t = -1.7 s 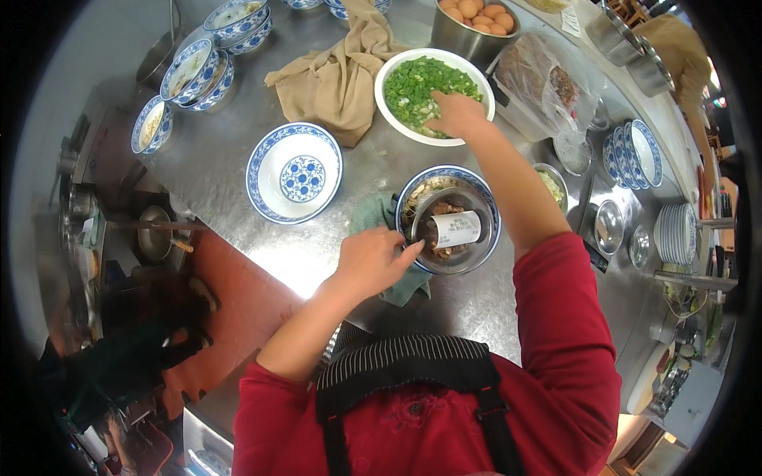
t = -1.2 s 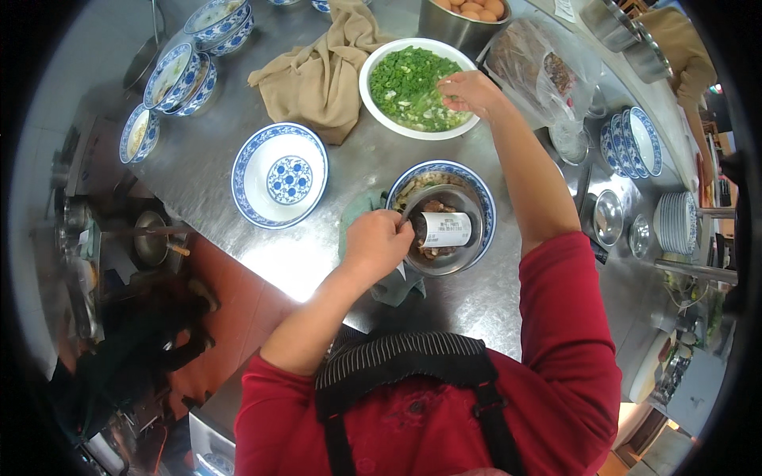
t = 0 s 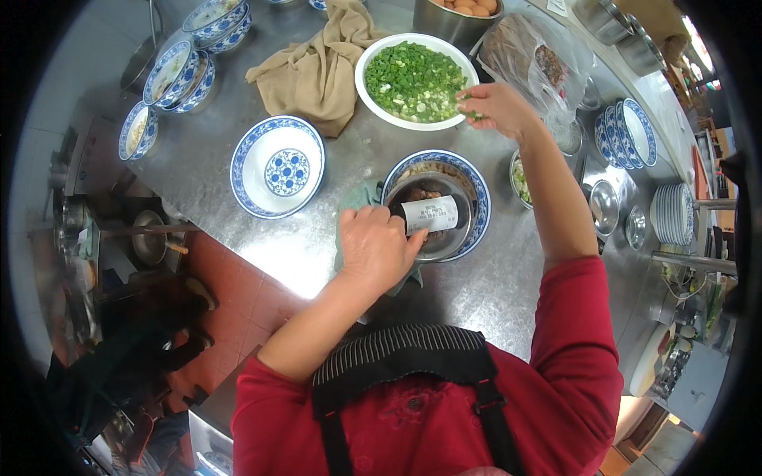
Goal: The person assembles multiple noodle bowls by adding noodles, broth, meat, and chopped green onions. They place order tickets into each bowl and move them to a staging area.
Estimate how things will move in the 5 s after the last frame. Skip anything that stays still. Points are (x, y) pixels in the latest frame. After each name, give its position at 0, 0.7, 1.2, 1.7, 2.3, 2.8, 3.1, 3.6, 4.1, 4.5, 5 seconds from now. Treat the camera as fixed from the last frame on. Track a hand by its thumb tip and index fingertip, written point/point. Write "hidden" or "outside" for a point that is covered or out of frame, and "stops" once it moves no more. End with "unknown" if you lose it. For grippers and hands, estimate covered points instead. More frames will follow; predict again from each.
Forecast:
blue-and-white bowl of noodles: (436, 203) (436, 203) (436, 203) (435, 215) (318, 350) (214, 442) (218, 454) (217, 460) stops
small steel bowl of meat: (430, 214) (430, 214) (430, 214) (428, 223) (323, 363) (218, 447) (222, 458) (220, 463) stops
small white order ticket: (430, 214) (387, 239) (419, 217) (424, 219) (325, 354) (215, 450) (221, 460) (221, 464) (225, 468) (225, 468) hidden
square white order ticket: hidden (366, 301) (395, 267) (335, 308) (289, 411) (229, 466) (221, 460) (220, 470) outside outside outside
pinch of chopped green onions: (469, 111) (437, 221) (431, 239) (432, 245) (349, 370) (227, 445) (229, 454) (224, 458) (226, 462) (226, 462) hidden
blue-and-white bowl of noodles: hidden hidden hidden hidden (227, 462) (227, 462) (224, 465) outside outside outside hidden
left hand: (417, 234)/(397, 234) (373, 264)/(366, 266) (403, 232)/(394, 235) (318, 294)/(318, 285) (280, 410)/(278, 402) (222, 471)/(224, 462) (225, 471)/(222, 463) outside/(219, 471) outside outside outside
right hand: (460, 103)/(455, 100) (448, 215)/(440, 195) (467, 205)/(468, 203) (466, 235)/(457, 233) (359, 369)/(356, 346) (211, 439)/(215, 438) (213, 449)/(216, 449) (209, 453)/(214, 453) (200, 450)/(205, 441) (229, 446)/(238, 445) (292, 454)/(288, 444)

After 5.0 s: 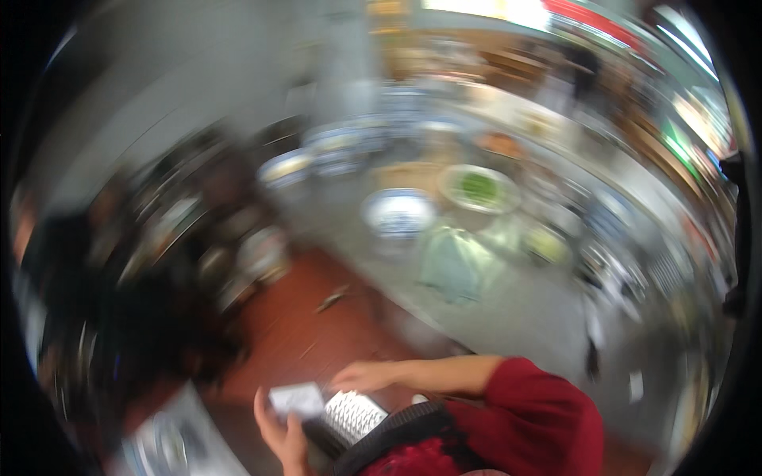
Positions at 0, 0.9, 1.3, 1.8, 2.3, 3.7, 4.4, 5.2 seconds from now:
square white order ticket: (296, 400) (633, 394) (674, 389) (671, 386) (550, 409) (545, 310) (485, 278) (509, 270)
curled white order ticket: (636, 384) (636, 384) (636, 384) (636, 384) (636, 384) (593, 294) (537, 272) hidden
left hand: (293, 414)/(260, 389) (639, 392)/(629, 393) (673, 383)/(663, 384) (667, 394)/(667, 388) (554, 414)/(549, 404) (547, 310)/(544, 307) (484, 278)/(484, 276) (506, 267)/(508, 268)
right hand: (339, 389)/(333, 390) (661, 390)/(656, 388) (686, 385)/(682, 383) (678, 385)/(676, 382) (594, 396)/(588, 396) (604, 291)/(602, 290) (551, 269)/(550, 269) (542, 264)/(538, 267)

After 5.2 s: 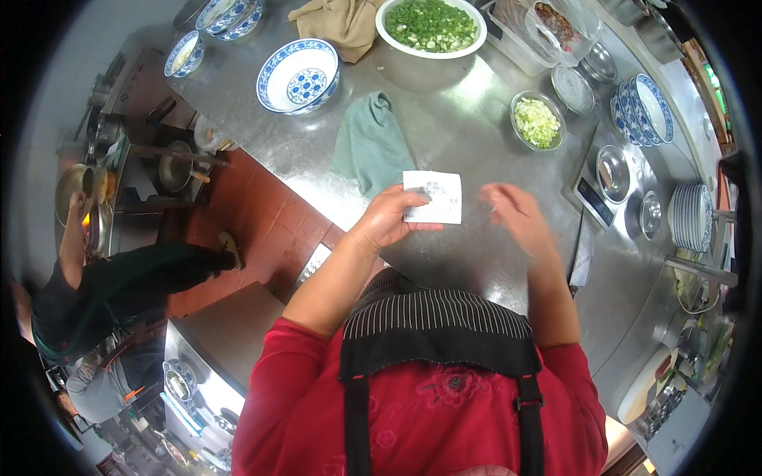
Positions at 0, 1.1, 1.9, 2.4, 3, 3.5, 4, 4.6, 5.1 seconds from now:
square white order ticket: (432, 198) (405, 191) (270, 124) (272, 128) (259, 289) (190, 314) (143, 282) (97, 211) (88, 202)
long printed receipt: hidden hidden hidden hidden (118, 142) (118, 142) (118, 142) (114, 144) (105, 163)
left hand: (423, 196)/(435, 188) (403, 190)/(410, 185) (267, 123)/(274, 120) (266, 128)/(273, 125) (251, 290)/(249, 278) (187, 317)/(188, 309) (138, 278)/(147, 280) (98, 207)/(98, 207) (89, 198)/(89, 197)
right hand: (496, 195)/(491, 191) (435, 178)/(433, 178) outside outside (193, 230)/(178, 214) (186, 236)/(193, 235) (146, 201)/(151, 202) (99, 147)/(104, 142) (91, 163)/(92, 166)

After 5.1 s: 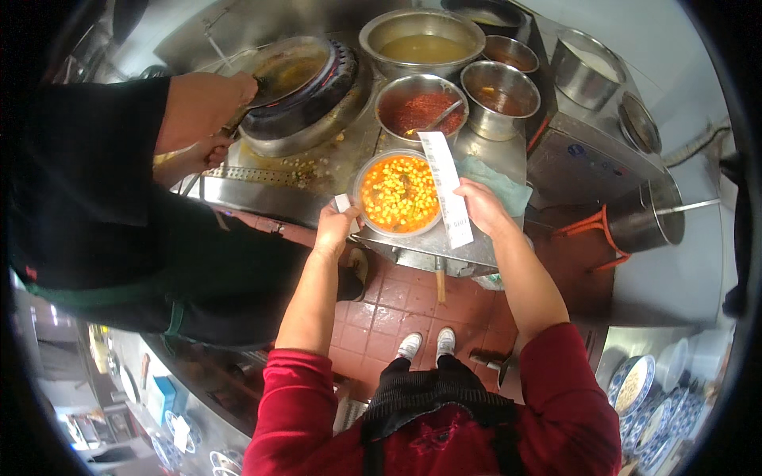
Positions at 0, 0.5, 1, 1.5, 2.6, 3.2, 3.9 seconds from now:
square white order ticket: (345, 209) (355, 209) (456, 360) (527, 423) hidden hidden hidden
plastic container of orange soup: (400, 194) (416, 207) (522, 329) (561, 402) outside hidden hidden
long printed receipt: (445, 188) (469, 209) (572, 350) (589, 436) hidden hidden hidden
left hand: (359, 208)/(359, 204) (372, 216)/(371, 208) (467, 375)/(469, 369) (531, 433)/(533, 427) unknown
right hand: (459, 190)/(447, 186) (476, 213)/(466, 206) (572, 392)/(564, 369) (582, 469)/(581, 449) unknown

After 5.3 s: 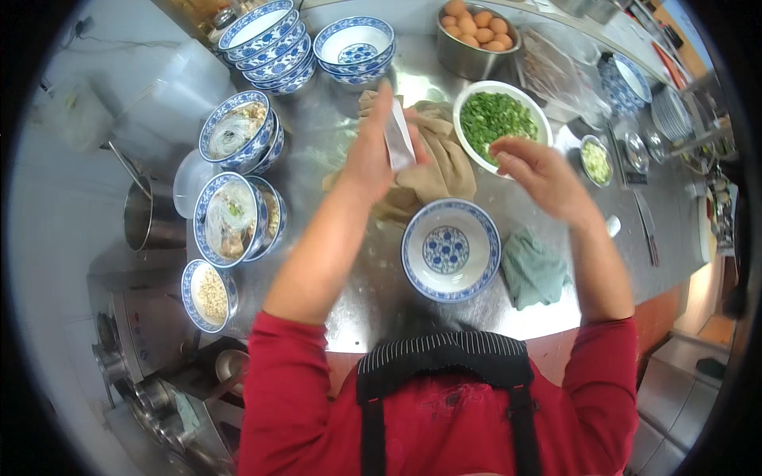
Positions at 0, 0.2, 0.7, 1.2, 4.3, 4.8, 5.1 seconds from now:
square white order ticket: (399, 137) (431, 266) (504, 302) (558, 312) hidden hidden hidden
blue-and-white bowl of glass noodles and vegetables: hidden hidden hidden hidden hidden (412, 204) (399, 237)
left hand: (379, 92)/(415, 115) (411, 228)/(444, 235) (497, 319)/(502, 299) (561, 330)/(557, 314) unknown
right hand: (501, 163)/(495, 150) (450, 276)/(461, 253) (522, 303)/(517, 296) (557, 306)/(556, 293) (406, 193)/(409, 185) (409, 210)/(414, 201) (407, 246)/(413, 237)

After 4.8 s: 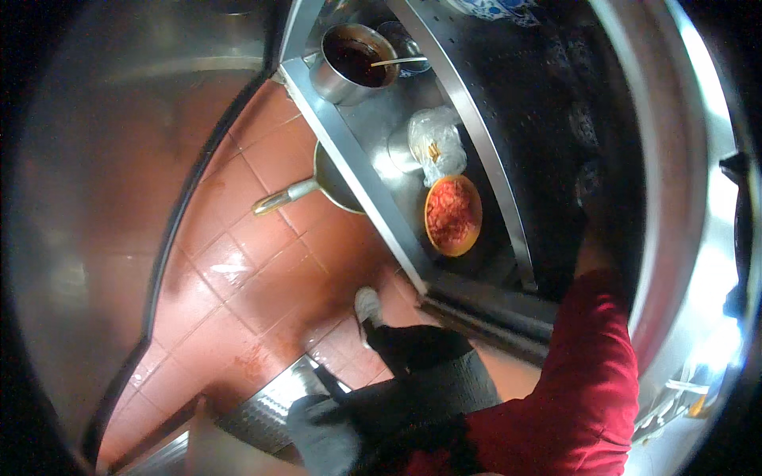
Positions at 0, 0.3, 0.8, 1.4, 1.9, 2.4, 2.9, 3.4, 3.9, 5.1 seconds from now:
square white order ticket: hidden hidden hidden hidden hidden (717, 359) (715, 344) (716, 355) (710, 372) (723, 327)
blue-and-white bowl of glass noodles and vegetables: (589, 184) (572, 190) (554, 223) outside (675, 386) (681, 366) stops
empty small steel bowl: hidden hidden hidden hidden (682, 279) (682, 279) (684, 271) (687, 277) (688, 337) (695, 313)
right hand: (598, 186)/(600, 186) (595, 211)/(595, 211) (585, 227)/(572, 221) unknown

